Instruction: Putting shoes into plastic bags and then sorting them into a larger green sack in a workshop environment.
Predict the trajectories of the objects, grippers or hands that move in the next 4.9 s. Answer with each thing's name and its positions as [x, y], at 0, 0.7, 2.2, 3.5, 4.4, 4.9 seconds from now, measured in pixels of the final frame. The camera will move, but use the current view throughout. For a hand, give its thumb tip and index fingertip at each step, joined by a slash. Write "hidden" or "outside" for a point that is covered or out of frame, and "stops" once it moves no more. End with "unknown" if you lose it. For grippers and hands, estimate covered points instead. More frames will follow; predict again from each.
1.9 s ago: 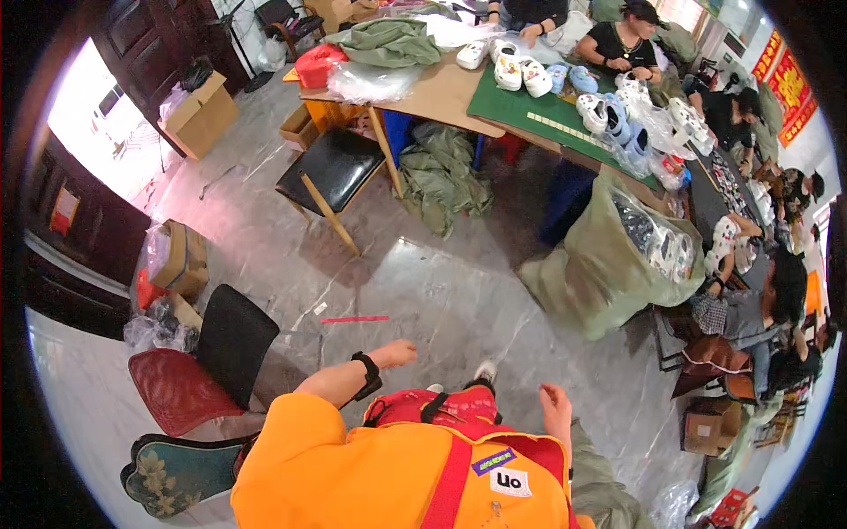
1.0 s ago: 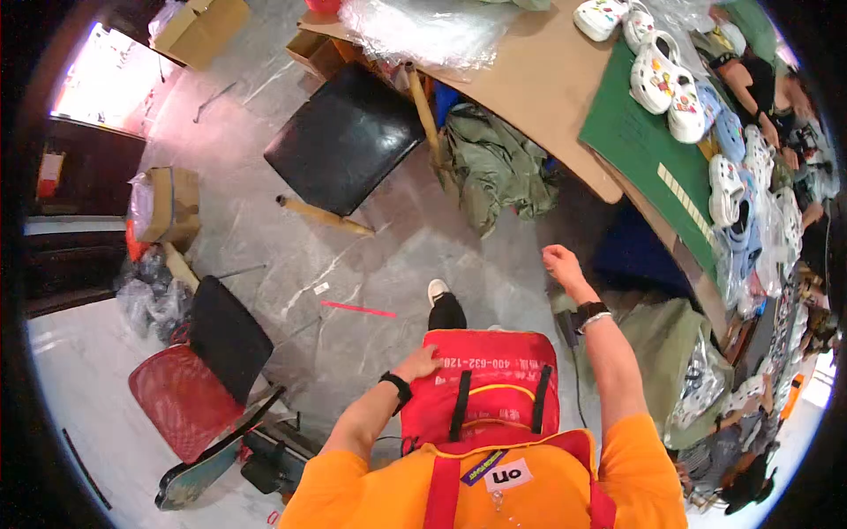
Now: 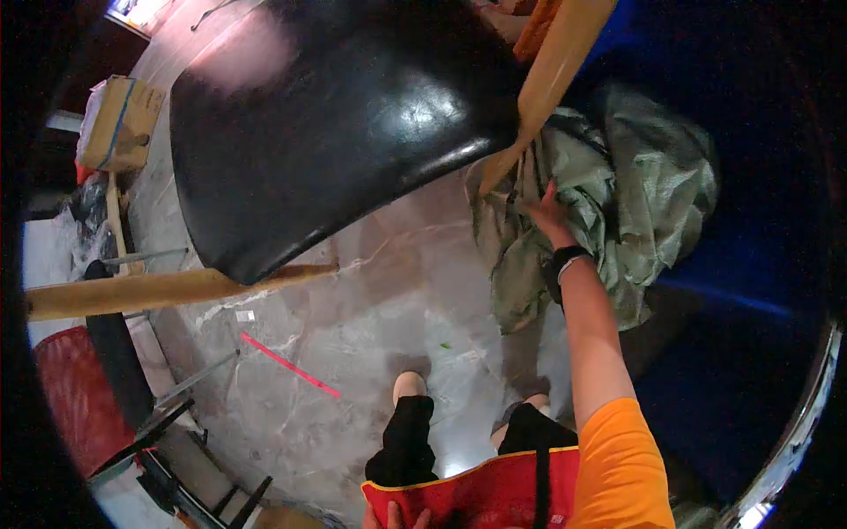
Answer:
green woven sack: [562, 218] [574, 309] [559, 325] [622, 449] outside hidden
black chair with wooden legs: [337, 132] [337, 132] [300, 107] [325, 107] [193, 106] [193, 106]
left hand: outside/[429, 511] [471, 517]/[459, 483] outside [176, 360]/[177, 352] unknown
right hand: [529, 198]/[551, 179] [607, 444]/[613, 427] [640, 439]/[646, 432] [715, 499]/[720, 489] outside unknown

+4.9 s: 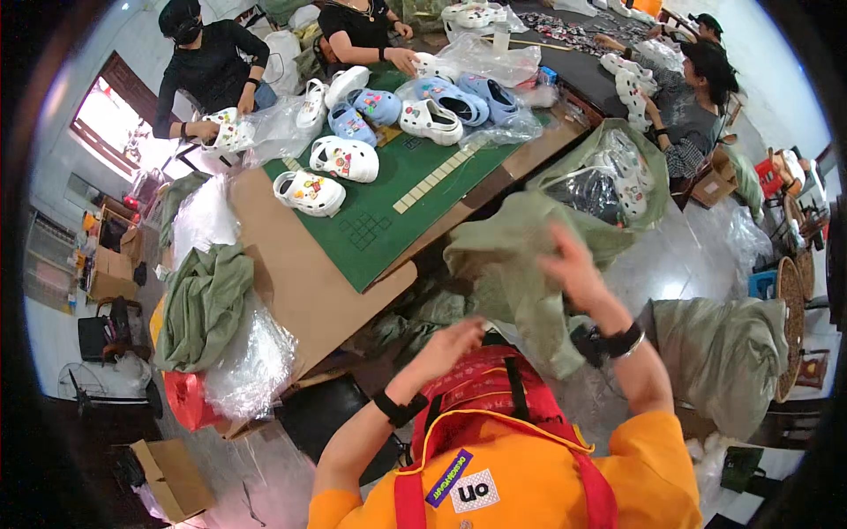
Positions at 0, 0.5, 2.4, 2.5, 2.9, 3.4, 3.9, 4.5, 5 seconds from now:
green woven sack: [523, 271] [482, 330] [454, 400] [449, 405] [389, 432] [361, 441] [386, 437] [360, 453] [357, 441]
left hand: [475, 333]/[480, 321] [442, 292]/[447, 274] [402, 456]/[392, 441] [407, 453]/[397, 437] [393, 487]/[383, 468] [371, 495]/[364, 491] [416, 485]/[404, 477] [355, 508]/[353, 507] [345, 482]/[343, 480]
right hand: [537, 261]/[536, 225] [525, 337]/[531, 300] [439, 329]/[420, 317] [428, 313]/[414, 302] [313, 345]/[312, 337] [282, 381]/[276, 375] [352, 406]/[326, 407] [294, 370]/[289, 370] [299, 352]/[299, 348]

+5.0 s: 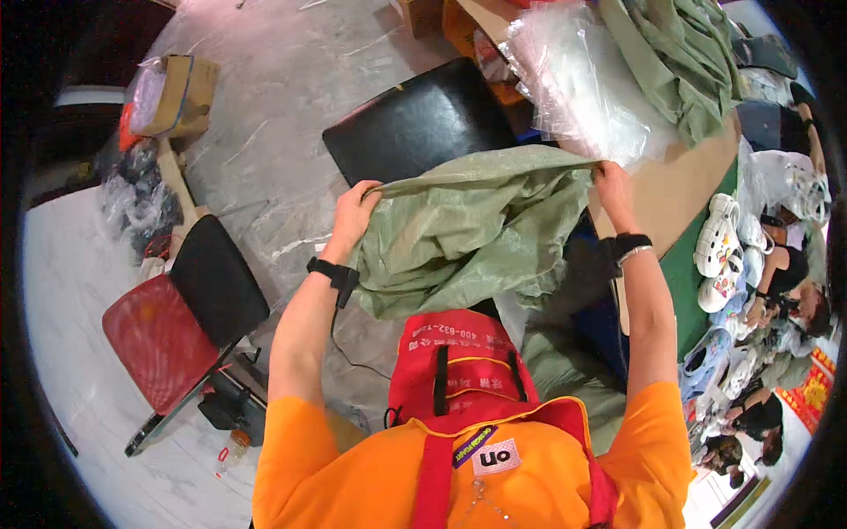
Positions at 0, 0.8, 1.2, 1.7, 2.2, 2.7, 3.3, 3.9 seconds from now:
green woven sack: [466, 231] [484, 231] [491, 229] [488, 230] [504, 230] [487, 229] [499, 238] [499, 247]
left hand: [380, 192]/[380, 184] [542, 190]/[561, 178] [541, 183]/[557, 171] [537, 179]/[541, 172] [535, 176]/[539, 169] [536, 189]/[541, 177] [531, 200]/[534, 167] [488, 183]/[485, 161]
right hand: [598, 172]/[600, 171] [576, 209]/[584, 190] [561, 212]/[563, 199] [559, 208]/[572, 198] [560, 220]/[562, 207] [529, 224]/[537, 204] [573, 237]/[561, 234] [544, 301]/[547, 287]

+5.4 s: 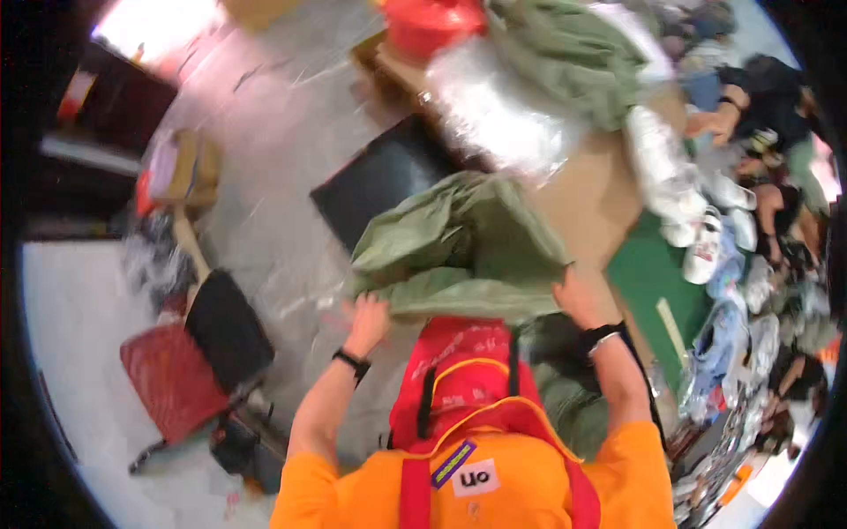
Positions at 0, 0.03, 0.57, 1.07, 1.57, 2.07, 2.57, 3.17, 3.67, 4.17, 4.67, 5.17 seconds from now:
green woven sack: [457, 251] [465, 248] [484, 259] [473, 245] [468, 253] [417, 255] [411, 252] [447, 279] [447, 270] [440, 254] [451, 200] [473, 234]
left hand: [384, 318]/[383, 309] [382, 318]/[380, 310] [359, 328]/[357, 319] [371, 329]/[370, 321] [374, 324]/[373, 314] [383, 326]/[379, 314] [427, 298]/[431, 287] [456, 379]/[459, 380] [416, 353]/[418, 352] [425, 295]/[428, 275] [383, 280]/[386, 262] [353, 282]/[336, 267]
right hand: [559, 287]/[570, 277] [558, 288]/[567, 283] [535, 281]/[541, 280] [508, 262]/[511, 231] [486, 281]/[500, 259] [481, 248]/[484, 220] [482, 279]/[476, 266] [512, 276]/[499, 269] [538, 290]/[534, 273] [508, 270]/[505, 254] [494, 200]/[498, 181] [485, 223]/[493, 203]

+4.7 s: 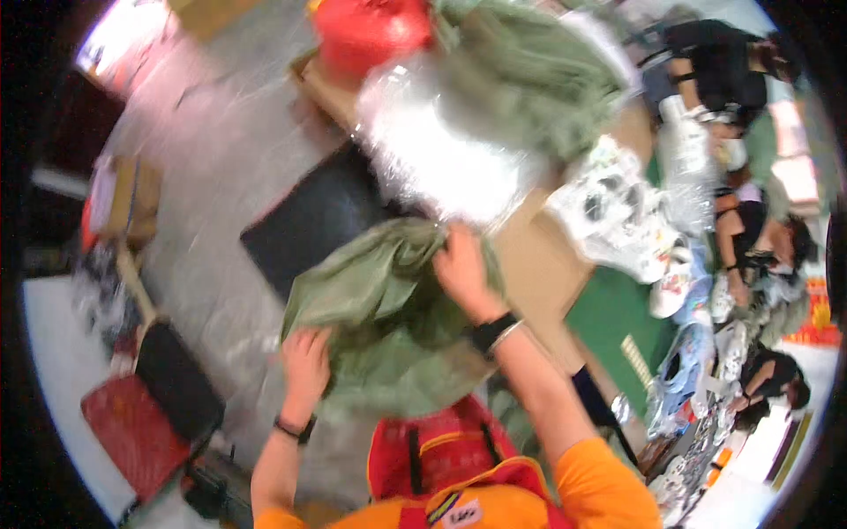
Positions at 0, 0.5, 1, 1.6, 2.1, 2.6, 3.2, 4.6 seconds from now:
green woven sack: [390, 317] [391, 314] [412, 341] [443, 316] stops
pair of white clogs with colorful charms: [666, 271] [666, 271] [666, 271] [666, 271] [666, 267] [661, 266] [663, 336] [648, 342]
left hand: [325, 351]/[326, 332] [293, 349]/[274, 332] [352, 320]/[346, 297] [603, 394]/[608, 379] [664, 264]/[672, 251] [658, 273]/[654, 259] [652, 346]/[647, 329] [629, 347]/[623, 339]
right hand: [446, 253]/[450, 230] [435, 279]/[443, 253] [559, 361]/[555, 346] [607, 391]/[604, 385] [602, 391]/[599, 388] [604, 383]/[604, 387] [660, 346]/[656, 341] [646, 367]/[639, 358]

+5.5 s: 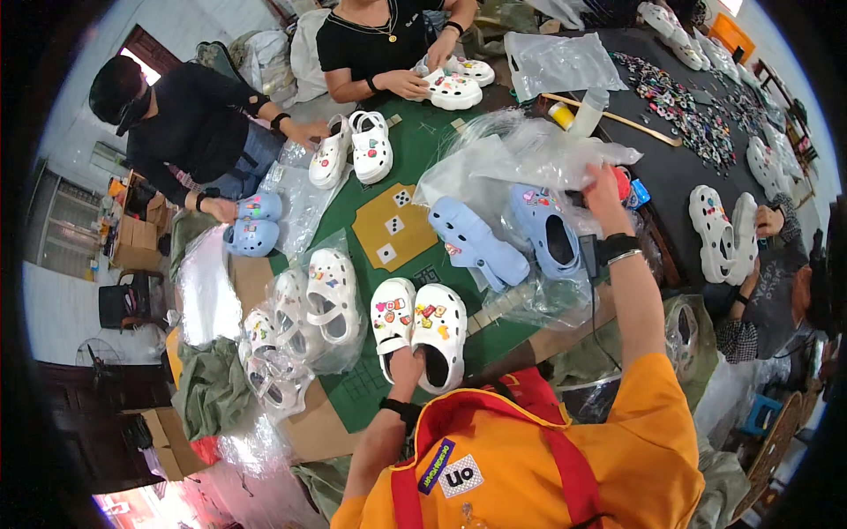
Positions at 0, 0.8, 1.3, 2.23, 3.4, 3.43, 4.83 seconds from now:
pair of white clogs with colorful charms: [418, 331] [372, 397] [372, 397] [372, 397] [411, 344] [417, 338] [393, 373]
clear plastic bag: [549, 156] [422, 273] [348, 279] [405, 299] [370, 240] [370, 239] [384, 283]
left hand: [425, 352]/[411, 348] [348, 351]/[342, 337] [283, 402]/[274, 403] [418, 353]/[413, 347] [405, 369]/[398, 355] [419, 370]/[407, 351] [378, 381]/[374, 371]
right hand: [588, 165]/[589, 156] [438, 219]/[422, 173] [433, 179]/[428, 146] [470, 336]/[473, 317] [450, 200]/[432, 176] [449, 197]/[432, 173] [430, 334]/[400, 334]

